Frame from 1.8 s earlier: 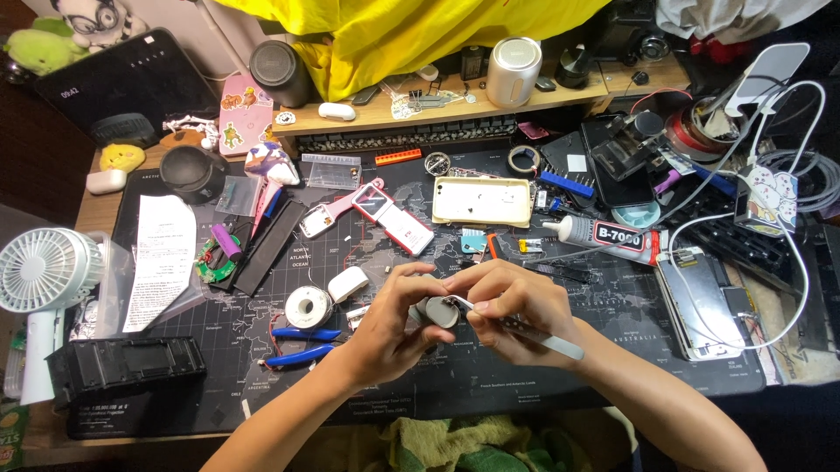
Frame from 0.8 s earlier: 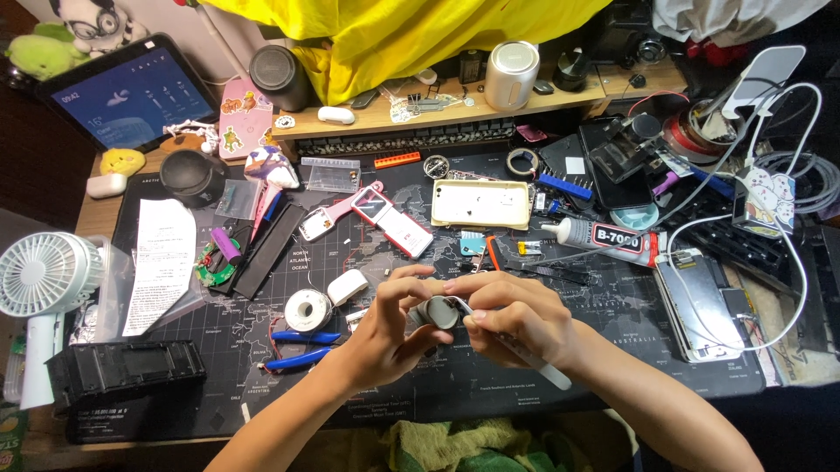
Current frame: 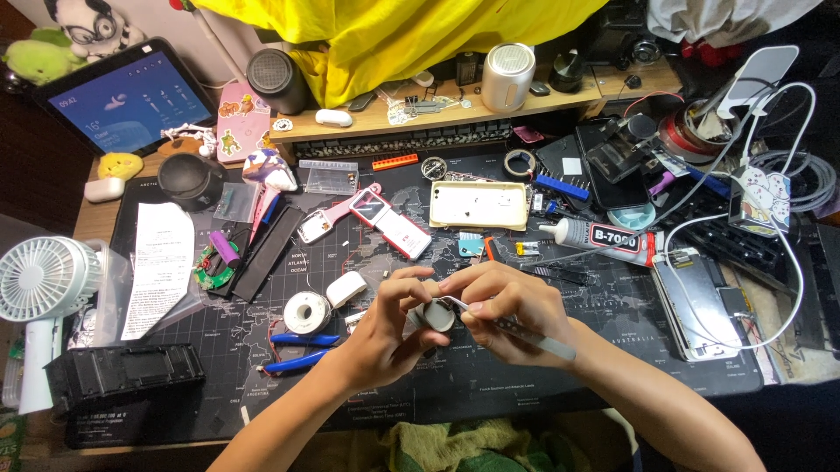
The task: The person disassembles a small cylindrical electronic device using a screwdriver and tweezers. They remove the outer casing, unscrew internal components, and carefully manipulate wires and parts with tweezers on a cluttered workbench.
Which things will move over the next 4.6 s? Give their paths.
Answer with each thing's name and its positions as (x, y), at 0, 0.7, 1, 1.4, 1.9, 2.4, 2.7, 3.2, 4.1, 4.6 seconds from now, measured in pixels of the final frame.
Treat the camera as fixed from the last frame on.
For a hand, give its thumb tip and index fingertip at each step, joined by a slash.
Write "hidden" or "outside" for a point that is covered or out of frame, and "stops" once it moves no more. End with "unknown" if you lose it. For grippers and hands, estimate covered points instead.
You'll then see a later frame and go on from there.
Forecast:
small gray cylindrical device: (433, 316) (433, 318) (431, 312) (430, 311) (431, 310) (431, 310) (431, 310) (434, 310) (434, 300) (437, 299)
left hand: (439, 339)/(423, 296) (437, 340)/(424, 300) (435, 332)/(428, 295) (451, 336)/(436, 290) (447, 331)/(435, 288) (445, 329)/(437, 288) (445, 326)/(439, 287) (445, 327)/(443, 287) (438, 317)/(443, 273) (434, 312)/(441, 276)
right hand: (473, 323)/(483, 321) (470, 322)/(482, 321) (473, 319)/(476, 314) (462, 309)/(467, 308) (463, 308)/(465, 309) (463, 306)/(468, 308) (464, 306)/(468, 308) (462, 308)/(467, 309) (469, 297)/(474, 301) (469, 296)/(474, 300)

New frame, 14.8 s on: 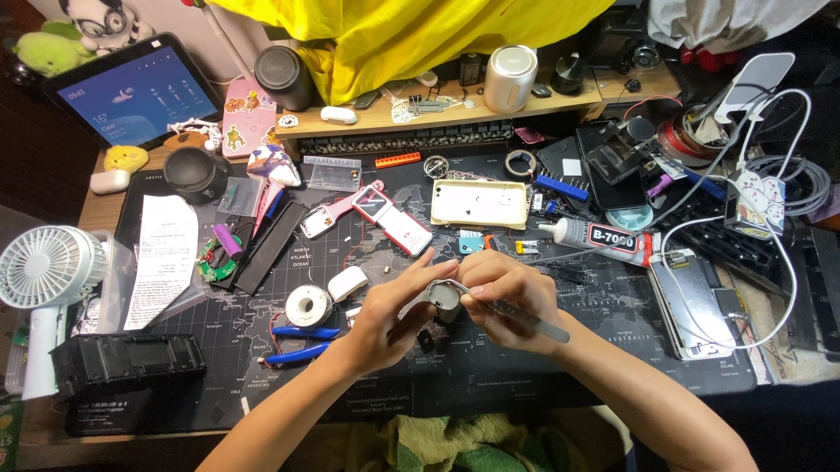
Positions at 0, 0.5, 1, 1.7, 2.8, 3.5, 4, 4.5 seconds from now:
curved metal tweezers: (509, 309) (503, 315) (505, 316) (505, 316) (507, 312) (526, 278) (544, 301) (509, 308)
left hand: (439, 303)/(452, 262) (454, 310)/(450, 258) (455, 315)/(453, 263) (454, 317)/(454, 264) (448, 311)/(437, 261) (450, 313)/(448, 285) (452, 315)/(445, 282) (459, 315)/(439, 278)
right hand: (463, 298)/(469, 299) (457, 298)/(462, 299) (455, 298)/(461, 301) (459, 302)/(464, 303) (460, 308)/(464, 302) (501, 276)/(492, 277) (517, 303)/(505, 288) (471, 303)/(467, 297)

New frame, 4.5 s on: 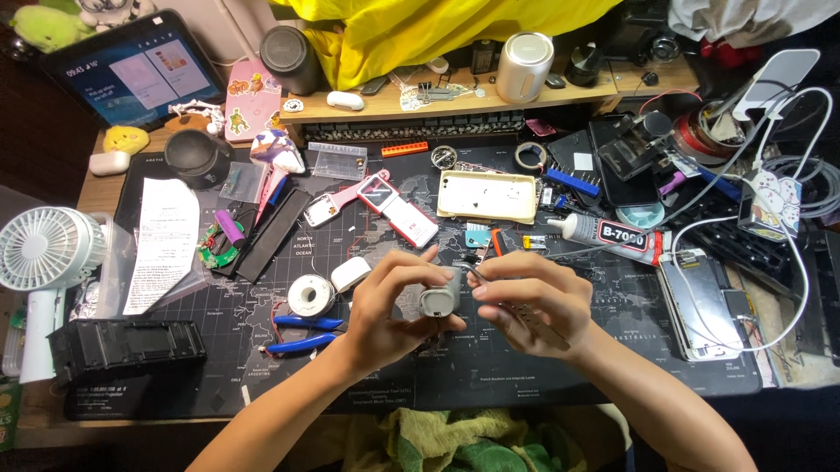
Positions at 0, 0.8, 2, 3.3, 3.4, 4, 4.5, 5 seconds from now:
small gray cylindrical device: (438, 298) (430, 280) (434, 291) stops
left hand: (465, 314)/(447, 277) (429, 294)/(436, 236) (421, 301)/(446, 266) (428, 304)/(449, 271) stops
right hand: (480, 303)/(476, 297) (473, 291)/(461, 287) (473, 308)/(471, 291) (474, 308)/(470, 278) (475, 310)/(470, 280) (472, 311)/(466, 278) (478, 308)/(471, 264) (479, 312)/(475, 269)

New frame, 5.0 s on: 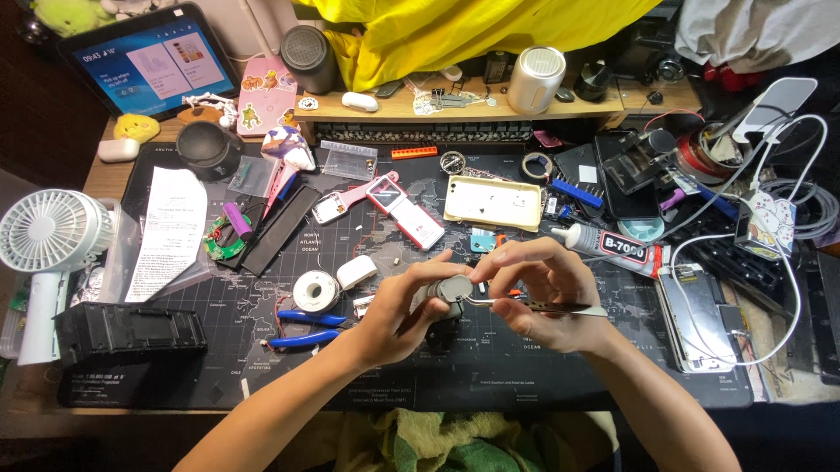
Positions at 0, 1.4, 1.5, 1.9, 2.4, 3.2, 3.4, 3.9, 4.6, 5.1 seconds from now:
right hand: (494, 310)/(494, 267) (493, 311)/(496, 271) (493, 310)/(495, 273) (490, 308)/(492, 271) (496, 296)/(498, 250) (497, 298)/(498, 253) (496, 299)/(498, 253) (492, 305)/(496, 262) (491, 300)/(492, 255) (490, 302)/(491, 255)

